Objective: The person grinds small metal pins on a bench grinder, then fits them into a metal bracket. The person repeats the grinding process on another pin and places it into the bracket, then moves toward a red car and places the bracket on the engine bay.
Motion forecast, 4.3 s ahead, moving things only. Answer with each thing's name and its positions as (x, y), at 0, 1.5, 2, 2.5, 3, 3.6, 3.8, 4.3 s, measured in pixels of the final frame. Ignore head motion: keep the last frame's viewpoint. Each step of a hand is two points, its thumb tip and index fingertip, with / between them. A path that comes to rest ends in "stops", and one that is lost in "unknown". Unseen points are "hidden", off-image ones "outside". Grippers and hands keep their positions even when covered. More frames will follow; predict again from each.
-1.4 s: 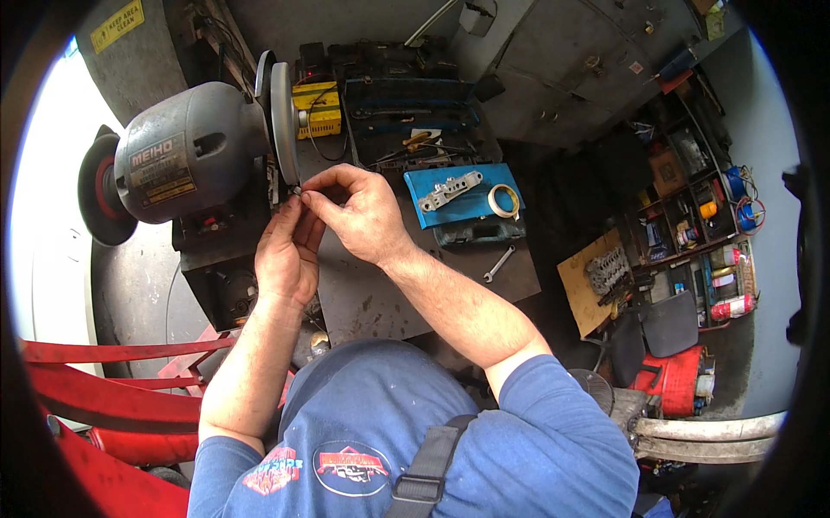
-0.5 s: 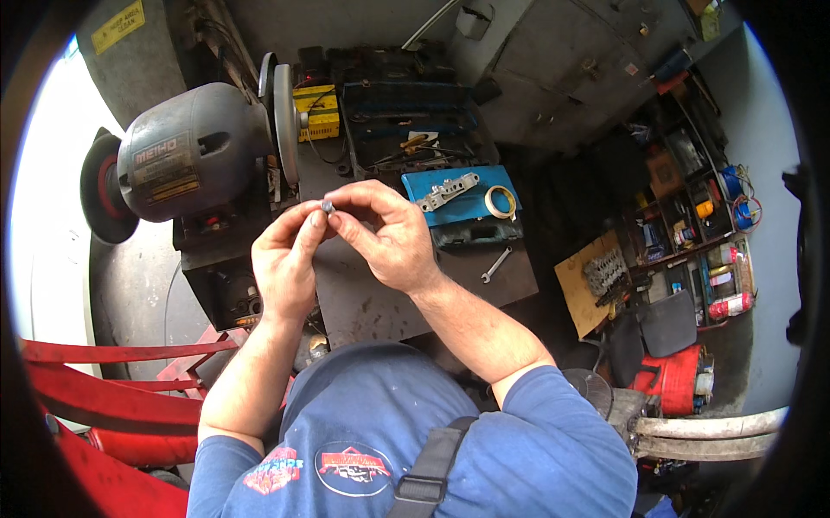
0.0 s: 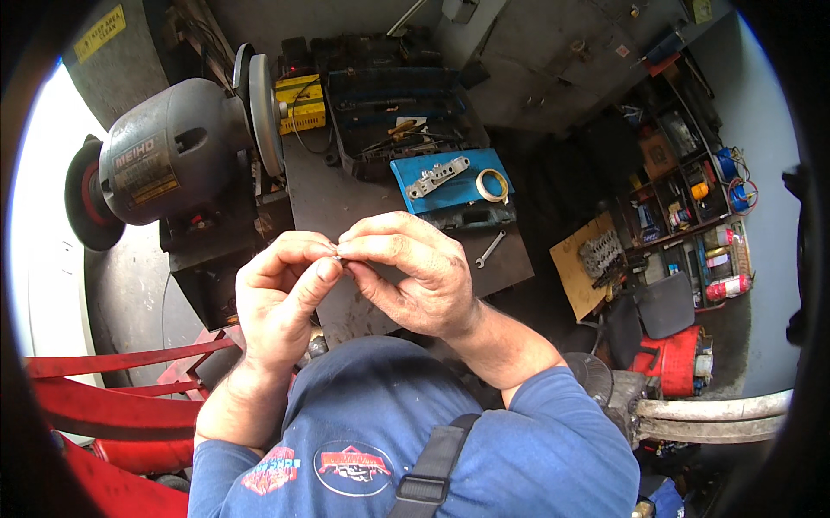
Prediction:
small cylindrical metal pin: (337, 255) (411, 266) (423, 297) (441, 259) (486, 252) (469, 253) (430, 273) hidden
silver metal bracket with holes: (438, 176) (438, 176) (438, 176) (438, 176) (437, 171) (441, 252) (403, 283) (325, 320)
left hand: (328, 270)/(329, 251) (395, 281)/(389, 253) (418, 297)/(414, 293) (430, 253)/(425, 258) (428, 193)/(419, 165) (464, 270)/(429, 254) (424, 302)/(393, 283) (353, 337)/(318, 315)
right hand: (351, 268)/(347, 249) (418, 275)/(410, 261) (432, 290)/(423, 294) (448, 259)/(440, 257) (490, 254)/(484, 245) (477, 258)/(478, 242) (439, 277)/(439, 262) (352, 325)/(344, 310)

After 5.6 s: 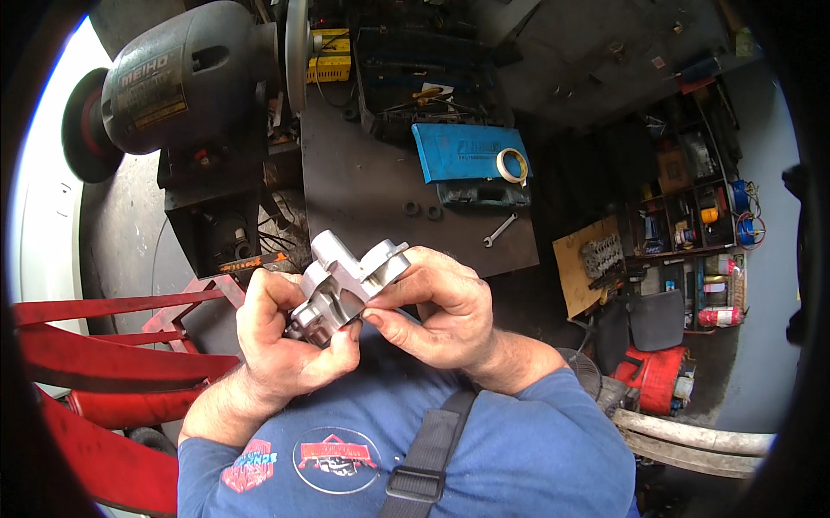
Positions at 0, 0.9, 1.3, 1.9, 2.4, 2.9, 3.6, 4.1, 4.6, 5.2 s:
silver metal bracket with holes: (340, 287) (333, 280) (338, 289) (333, 285) (343, 299) (367, 308) (354, 282) (370, 294) (392, 339) (301, 291)
left hand: (350, 323)/(298, 304) (331, 308)/(305, 283) (301, 259)/(339, 275) (310, 255)/(357, 279) (325, 307)/(342, 279) (372, 367)/(321, 316) (355, 328)/(327, 294) (375, 351)/(330, 319) (371, 371)/(333, 341) (299, 331)/(274, 304)
right hand: (371, 319)/(378, 307) (369, 325)/(359, 299) (375, 304)/(362, 272) (374, 306)/(364, 269) (379, 296)/(376, 219) (400, 339)/(375, 244) (372, 316)/(365, 214) (387, 342)/(372, 233) (384, 372)/(373, 275) (347, 338)/(316, 237)

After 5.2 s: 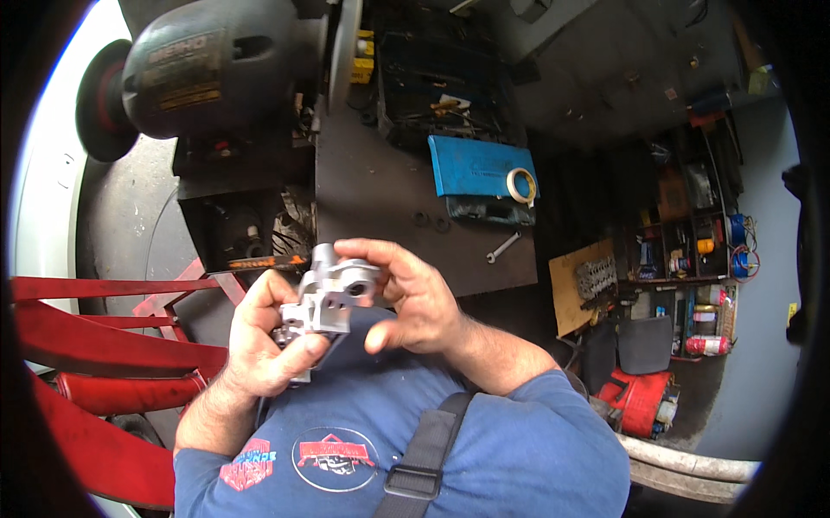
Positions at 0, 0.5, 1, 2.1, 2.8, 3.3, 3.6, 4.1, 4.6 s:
silver metal bracket with holes: (324, 300) (187, 345) (208, 367) (360, 498) outside outside outside outside hidden
left hand: (320, 340)/(291, 309) (177, 340)/(176, 337) (208, 364)/(205, 367) (348, 500)/(352, 495) outside outside outside outside unknown
right hand: (372, 351)/(342, 247) (225, 215)/(225, 142) (270, 359)/(252, 339) (294, 364)/(299, 348) outside outside outside unknown

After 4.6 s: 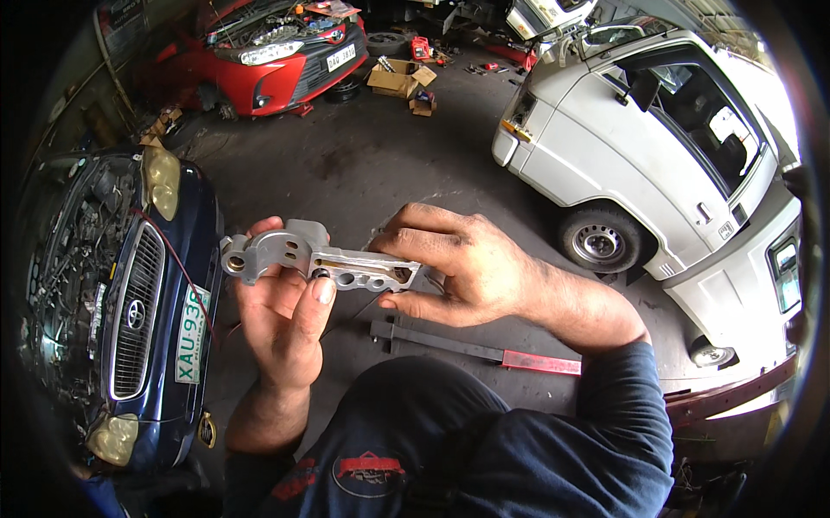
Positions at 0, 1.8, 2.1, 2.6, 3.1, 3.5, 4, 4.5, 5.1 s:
small cylindrical metal pin: (320, 275) hidden (252, 267) (250, 267) (249, 261) (281, 260) (329, 245) (387, 228) (389, 258)
silver metal bracket with holes: (324, 263) (274, 355) (261, 265) (256, 264) (254, 256) (283, 267) (304, 289) (289, 304) (312, 299)
left hand: (321, 285)/(271, 215) (317, 400)/(226, 304) (248, 286)/(231, 233) (255, 290)/(228, 226) (257, 274)/(228, 221) (268, 278)/(258, 227) (282, 272)/(293, 246) (241, 279)/(279, 251) (262, 285)/(295, 247)
right hand: (393, 302)/(384, 253) (344, 350)/(320, 316) (329, 332)/(299, 271) (322, 319)/(295, 262) (317, 312)/(294, 253) (316, 272)/(294, 242) (324, 271)/(307, 250) (410, 229)/(402, 209) (410, 241)/(385, 240)

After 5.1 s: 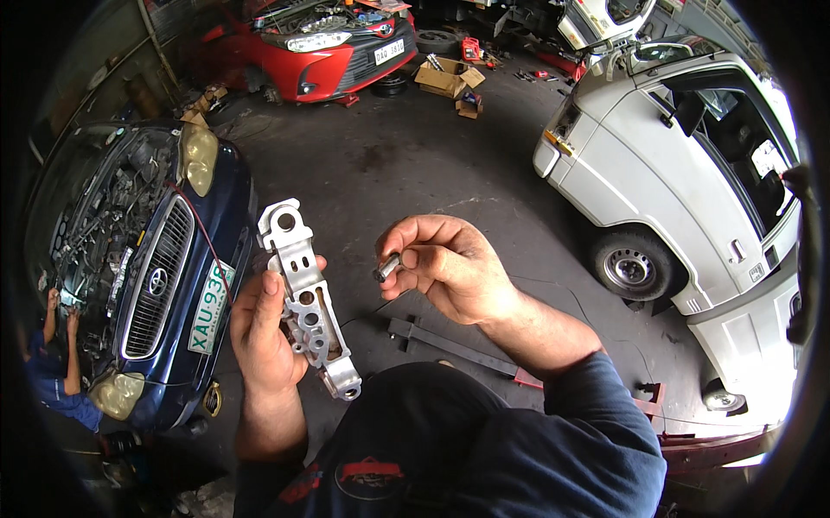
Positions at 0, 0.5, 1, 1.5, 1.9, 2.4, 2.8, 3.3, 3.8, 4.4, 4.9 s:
small cylindrical metal pin: (386, 268) (391, 270) (381, 272) (383, 268) (398, 259) (435, 244) (452, 240) (437, 268) hidden hidden hidden
silver metal bracket with holes: (306, 298) (305, 303) (302, 299) (306, 288) (315, 284) (332, 281) (347, 270) (346, 329) (291, 206) (305, 127) (322, 64)
left hand: (259, 279)/(297, 245) (253, 276)/(295, 245) (252, 274)/(290, 244) (256, 267)/(291, 231) (263, 263)/(297, 228) (286, 257)/(318, 223) (307, 245)/(333, 223) (331, 307)/(344, 310) (294, 194)/(293, 194) (314, 120)/(308, 124) (326, 58)/(325, 62)
right hand: (410, 253)/(386, 249) (413, 257)/(389, 255) (403, 265)/(384, 260) (407, 257)/(379, 257) (411, 243)/(387, 258) (444, 234)/(428, 262) (465, 236)/(447, 254) (440, 255)/(436, 274) (417, 220)/(420, 218) (430, 182)/(431, 185) (427, 91)/(427, 95)

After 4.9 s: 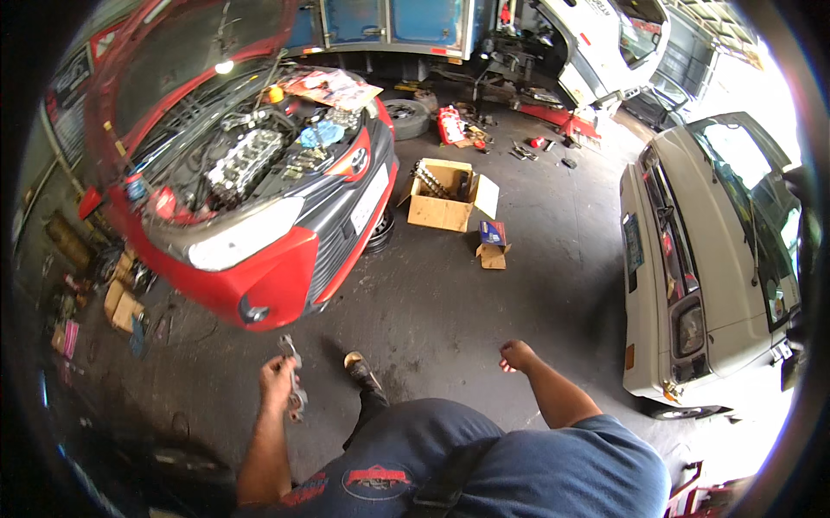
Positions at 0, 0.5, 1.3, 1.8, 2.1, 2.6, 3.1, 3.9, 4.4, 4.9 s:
silver metal bracket with holes: (293, 378) (311, 174) (330, 136) hidden hidden hidden hidden hidden hidden hidden
left hand: (293, 358)/(294, 361) (314, 160)/(307, 167) (333, 126)/(322, 129) (386, 162)/(391, 166) (401, 243)/(396, 249) (495, 326)/(486, 326) (605, 442)/(597, 440) outside unknown
right hand: (504, 353)/(501, 355) (494, 386)/(495, 391) (482, 306)/(483, 309) (429, 313)/(429, 316) (424, 317)/(427, 319) (499, 407)/(496, 409) (399, 480)/(402, 474) unknown

